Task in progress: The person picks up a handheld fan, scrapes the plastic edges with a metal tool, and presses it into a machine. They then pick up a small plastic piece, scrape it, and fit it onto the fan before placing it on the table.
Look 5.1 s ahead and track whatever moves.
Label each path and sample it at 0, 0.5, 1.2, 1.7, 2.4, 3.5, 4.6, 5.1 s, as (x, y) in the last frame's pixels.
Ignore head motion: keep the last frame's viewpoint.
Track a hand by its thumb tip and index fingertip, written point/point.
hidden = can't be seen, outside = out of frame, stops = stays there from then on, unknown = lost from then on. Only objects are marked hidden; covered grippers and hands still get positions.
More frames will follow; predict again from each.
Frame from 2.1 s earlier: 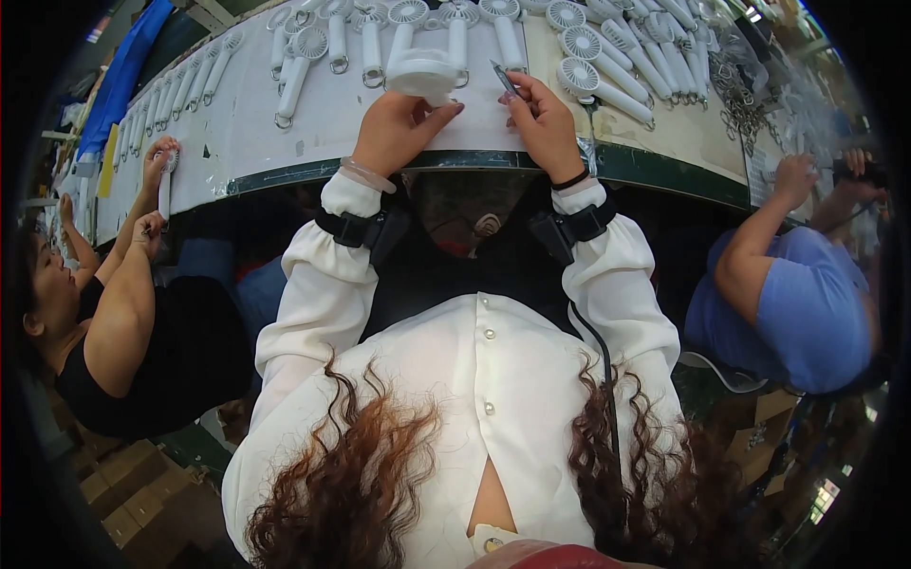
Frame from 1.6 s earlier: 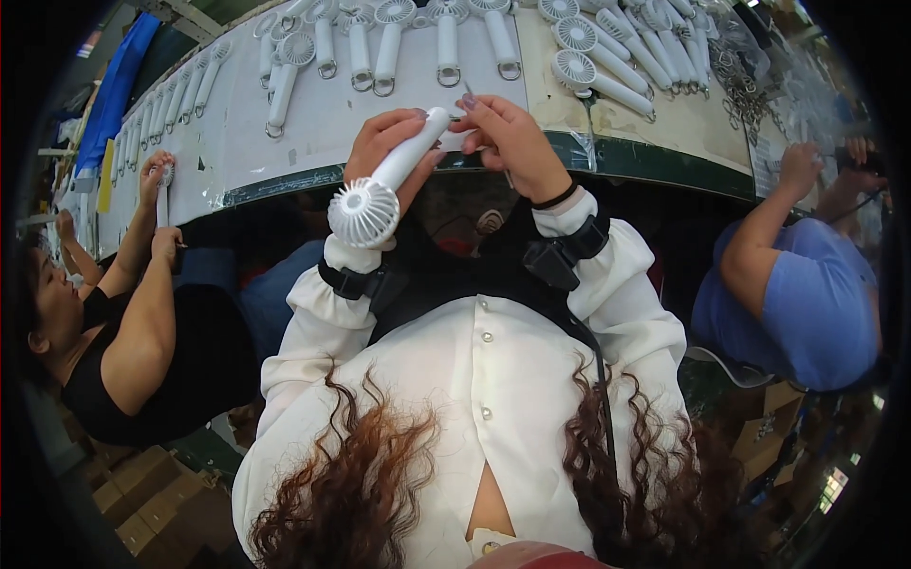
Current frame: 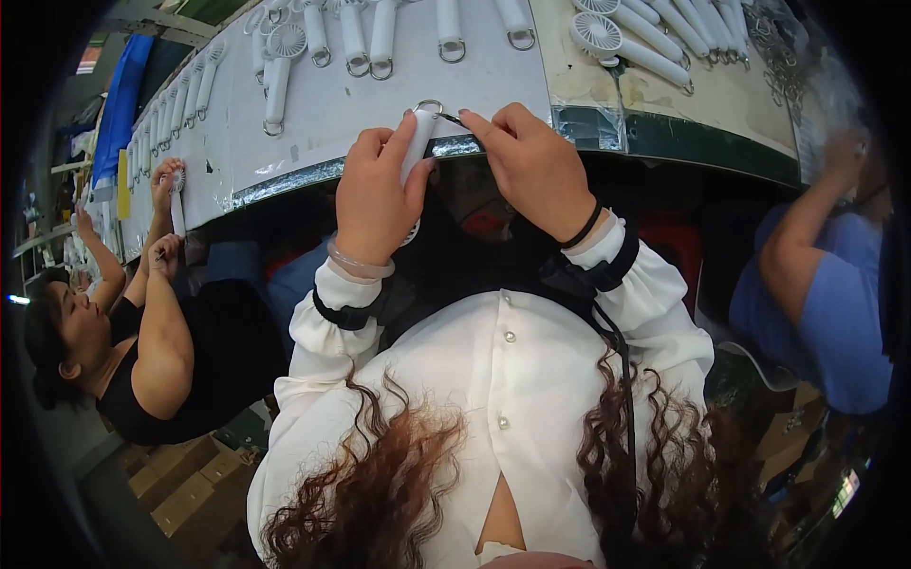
white handheld fan: (414, 149) (412, 150) (409, 157) (408, 162) (345, 139) (384, 93) (383, 66) (392, 65)
metal scraping tool: (458, 122) (454, 126) (453, 126) (480, 99) (497, 70) hidden (534, 54) (534, 57)
right hand: (493, 144)/(468, 117) (490, 148)/(465, 123) (495, 150)/(461, 125) (490, 122)/(481, 92) (479, 75)/(466, 86) (470, 60)/(458, 59) (497, 68)/(482, 56) (497, 72)/(482, 59)

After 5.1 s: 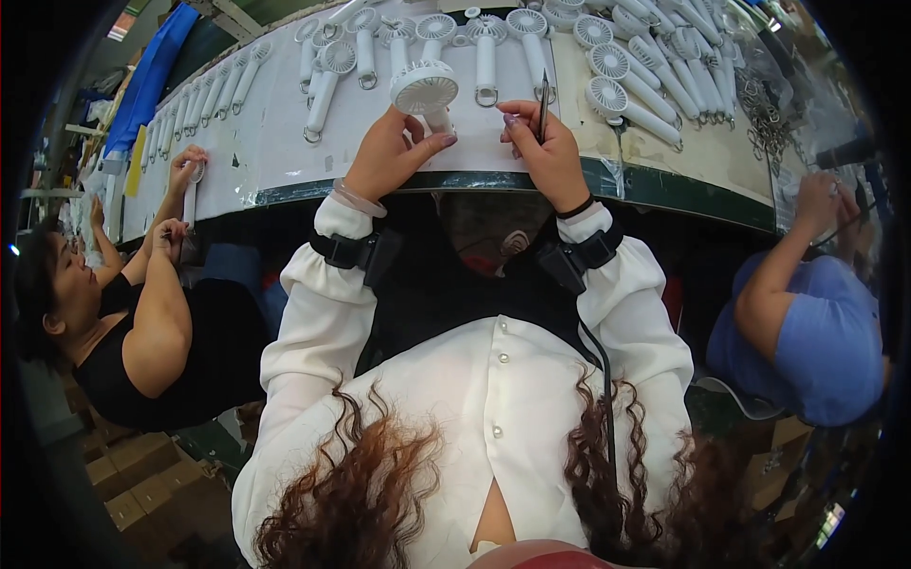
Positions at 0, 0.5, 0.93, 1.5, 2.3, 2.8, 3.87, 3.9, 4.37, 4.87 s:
white handheld fan: (430, 98) (430, 100) (426, 93) (250, 85) (261, 69) (251, 76) stops
metal scraping tool: (542, 111) (543, 113) (535, 114) (553, 116) (564, 128) (552, 127) (539, 59) (538, 57) (653, 101) hidden
left hand: (446, 140)/(439, 115) (452, 155)/(422, 110) (448, 136)/(429, 105) (257, 101)/(255, 104) (260, 84)/(250, 88) (248, 94)/(237, 96) (482, 142)/(485, 139) stops
right hand: (510, 120)/(498, 108) (510, 121)/(498, 110) (507, 120)/(495, 107) (519, 127)/(507, 117) (526, 136)/(515, 127) (517, 135)/(504, 125) (527, 79)/(545, 57) (526, 82)/(544, 60) (650, 123)/(655, 104) (642, 96)/(654, 85)

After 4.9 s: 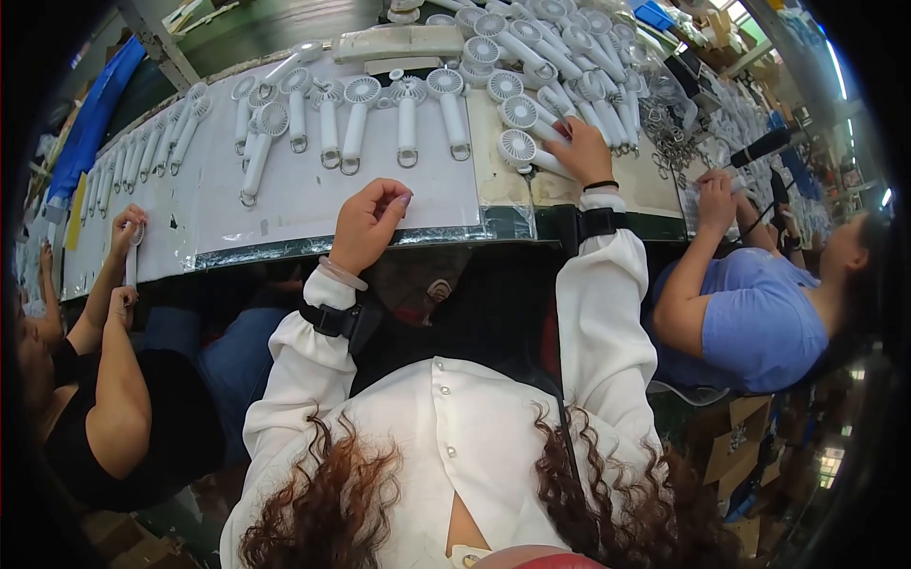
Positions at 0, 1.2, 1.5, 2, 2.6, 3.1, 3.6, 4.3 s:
metal scraping tool: hidden (567, 120) (554, 71) (566, 55) (509, 158) (473, 187) (468, 184) (461, 181)
white handheld fan: (514, 46) (514, 46) (516, 41) (534, 27) (455, 123) (376, 167) (376, 147) (359, 164)
left hand: (402, 200)/(404, 196) (405, 203)/(407, 199) (408, 206)/(410, 202) (411, 212)/(414, 209) (415, 177)/(420, 162) (385, 164)/(399, 157) (398, 169)/(394, 147) (379, 163)/(375, 152)
right hand: (549, 139)/(561, 128) (552, 135)/(560, 123) (541, 77)/(551, 63) (545, 54)/(537, 62) (490, 160)/(459, 167) (450, 196)/(439, 195) (440, 183)/(436, 179) (436, 194)/(425, 181)

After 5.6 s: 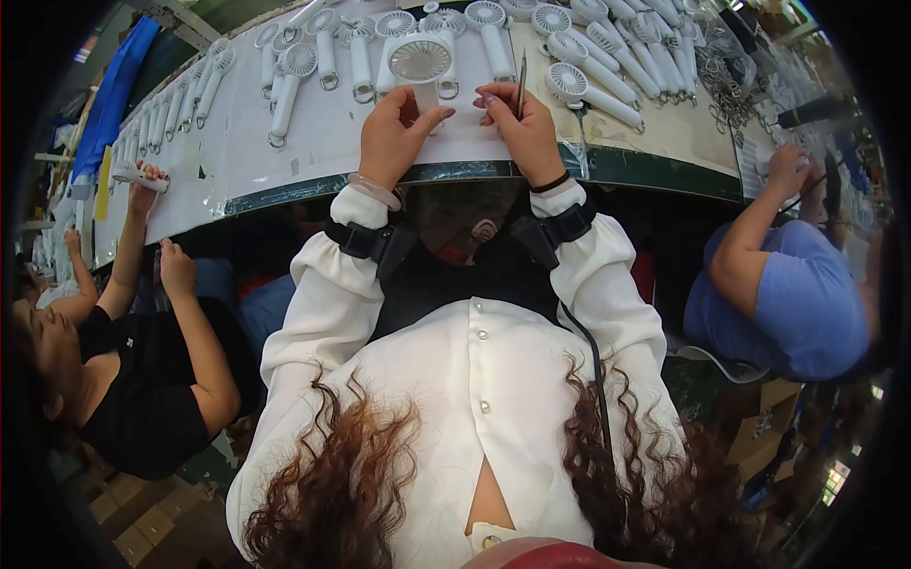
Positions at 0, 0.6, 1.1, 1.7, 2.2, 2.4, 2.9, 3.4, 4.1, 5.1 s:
metal scraping tool: (521, 88) (516, 94) (535, 86) (528, 83) (505, 82) (500, 79) (499, 81) stops
white handheld fan: (423, 78) (412, 94) (429, 87) (405, 88) (401, 89) (404, 90) (403, 99) (389, 105) (405, 78) (393, 90)
left hand: (450, 113)/(427, 106) (439, 123)/(423, 109) (464, 115)/(452, 105) (436, 125)/(411, 109) (427, 126)/(406, 112) (430, 128)/(407, 114) (430, 134)/(406, 111) (420, 133)/(411, 116) (424, 114)/(405, 107) (415, 125)/(412, 106)
right hand: (488, 99)/(478, 91) (485, 103)/(475, 97) (497, 97)/(489, 87) (505, 90)/(489, 81) (501, 91)/(481, 84) (494, 97)/(476, 91) (496, 98)/(477, 93) stops

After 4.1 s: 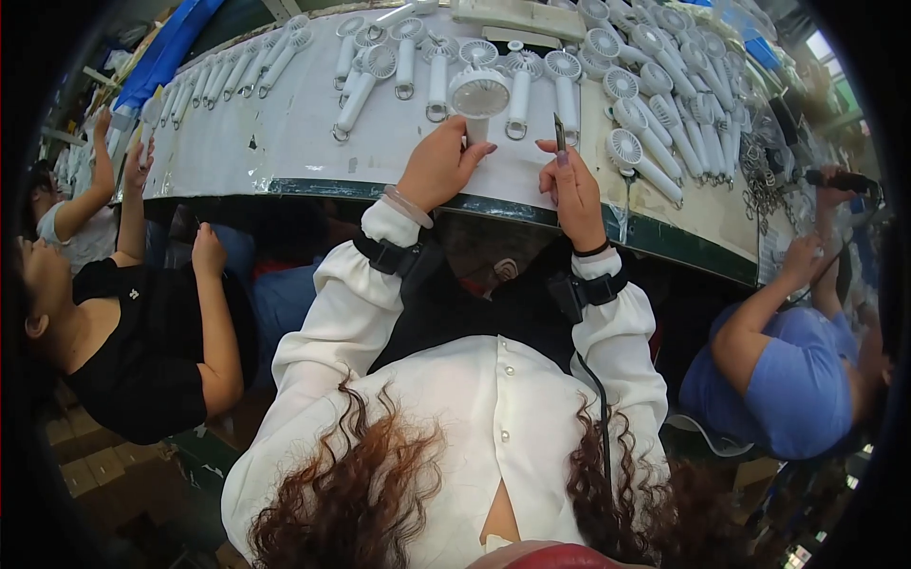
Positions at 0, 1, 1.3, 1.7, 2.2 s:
white handheld fan: (478, 108) (464, 117) (453, 129) (466, 107) (474, 123)
left hand: (489, 147)/(471, 136) (477, 156)/(478, 137) (472, 164)/(473, 142) (480, 151)/(473, 135) (488, 170)/(466, 148)

